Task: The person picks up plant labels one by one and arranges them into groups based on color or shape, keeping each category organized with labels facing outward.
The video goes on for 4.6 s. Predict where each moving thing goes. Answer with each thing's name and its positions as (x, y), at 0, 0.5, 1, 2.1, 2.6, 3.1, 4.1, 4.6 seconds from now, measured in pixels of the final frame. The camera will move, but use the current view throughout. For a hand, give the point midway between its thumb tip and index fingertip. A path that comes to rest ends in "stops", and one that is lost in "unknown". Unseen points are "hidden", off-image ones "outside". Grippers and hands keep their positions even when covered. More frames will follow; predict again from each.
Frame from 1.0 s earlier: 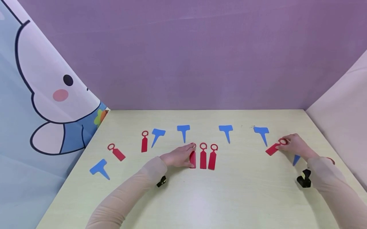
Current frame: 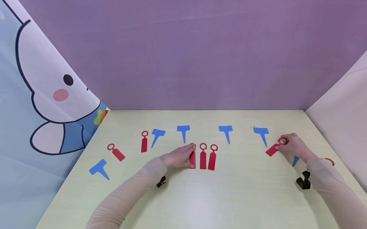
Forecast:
red ring-top plant label: (275, 148) (275, 148) (275, 147) (266, 147) (254, 148) (243, 149) (231, 153) (226, 155)
right hand: (278, 144) (277, 142) (280, 139) (272, 132) (258, 133) (245, 134) (229, 138) (224, 140)

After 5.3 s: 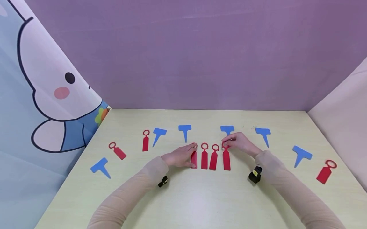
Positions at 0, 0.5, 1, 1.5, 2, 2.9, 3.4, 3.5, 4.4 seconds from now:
right hand: (223, 143) (221, 145) (222, 146) (223, 144) (228, 143) (249, 143) (265, 143) (268, 143) (295, 147)

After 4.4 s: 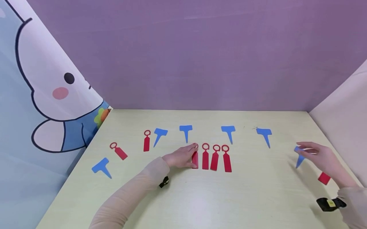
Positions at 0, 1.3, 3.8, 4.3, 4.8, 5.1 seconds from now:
red ring-top plant label: (327, 174) (327, 174) hidden hidden (328, 170) (323, 166)
right hand: (297, 148) (332, 160) unknown

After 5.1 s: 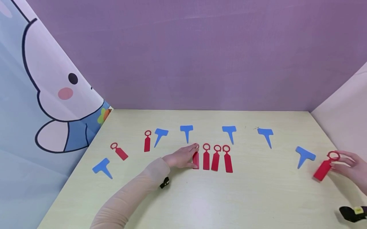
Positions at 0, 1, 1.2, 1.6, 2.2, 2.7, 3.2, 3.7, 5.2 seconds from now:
red ring-top plant label: (325, 167) (295, 157) (288, 156) (273, 154) (260, 155) (251, 156) (244, 157) (240, 157) (238, 160)
right hand: (334, 158) (299, 148) (292, 146) (275, 143) (260, 144) (250, 144) (243, 145) (239, 146) (236, 149)

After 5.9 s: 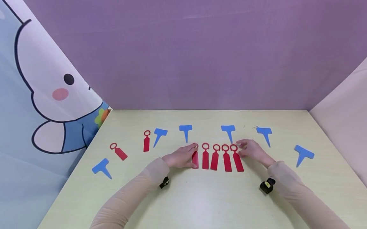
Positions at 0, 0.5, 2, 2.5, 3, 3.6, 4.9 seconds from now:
right hand: (236, 149) (237, 150) (236, 163) stops

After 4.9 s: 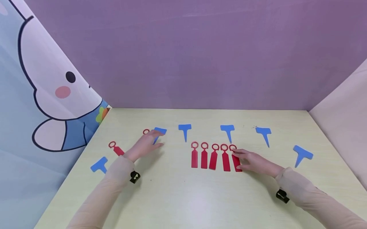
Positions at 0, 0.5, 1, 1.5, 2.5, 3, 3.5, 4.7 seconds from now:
left hand: (162, 140) (150, 137) (145, 137) (144, 138) (144, 139) (144, 139) (145, 139) (145, 133)

